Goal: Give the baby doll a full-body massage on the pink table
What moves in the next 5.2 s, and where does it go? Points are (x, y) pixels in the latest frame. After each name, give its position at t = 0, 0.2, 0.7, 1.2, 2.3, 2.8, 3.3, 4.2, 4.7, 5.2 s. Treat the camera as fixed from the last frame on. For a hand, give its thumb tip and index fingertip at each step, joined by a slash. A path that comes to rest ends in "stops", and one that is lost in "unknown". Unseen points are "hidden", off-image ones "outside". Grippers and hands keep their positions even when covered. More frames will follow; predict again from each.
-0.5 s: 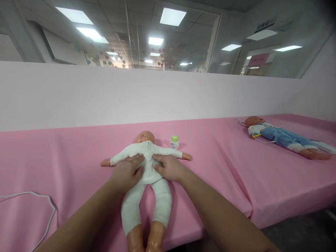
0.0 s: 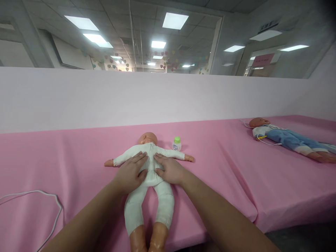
left hand: (144, 170)/(147, 157) (145, 172)/(148, 158) (147, 167)/(147, 161) (149, 171)/(148, 159) (148, 162)/(145, 150) (147, 162)/(146, 151) (137, 156)/(135, 157) (134, 162)/(135, 170) (134, 163)/(134, 172) (134, 164)/(133, 173)
right hand: (156, 171)/(154, 155) (155, 172)/(154, 155) (153, 167)/(153, 157) (152, 170)/(152, 157) (148, 163)/(154, 148) (145, 164)/(151, 151) (158, 154)/(162, 155) (162, 160)/(164, 162) stops

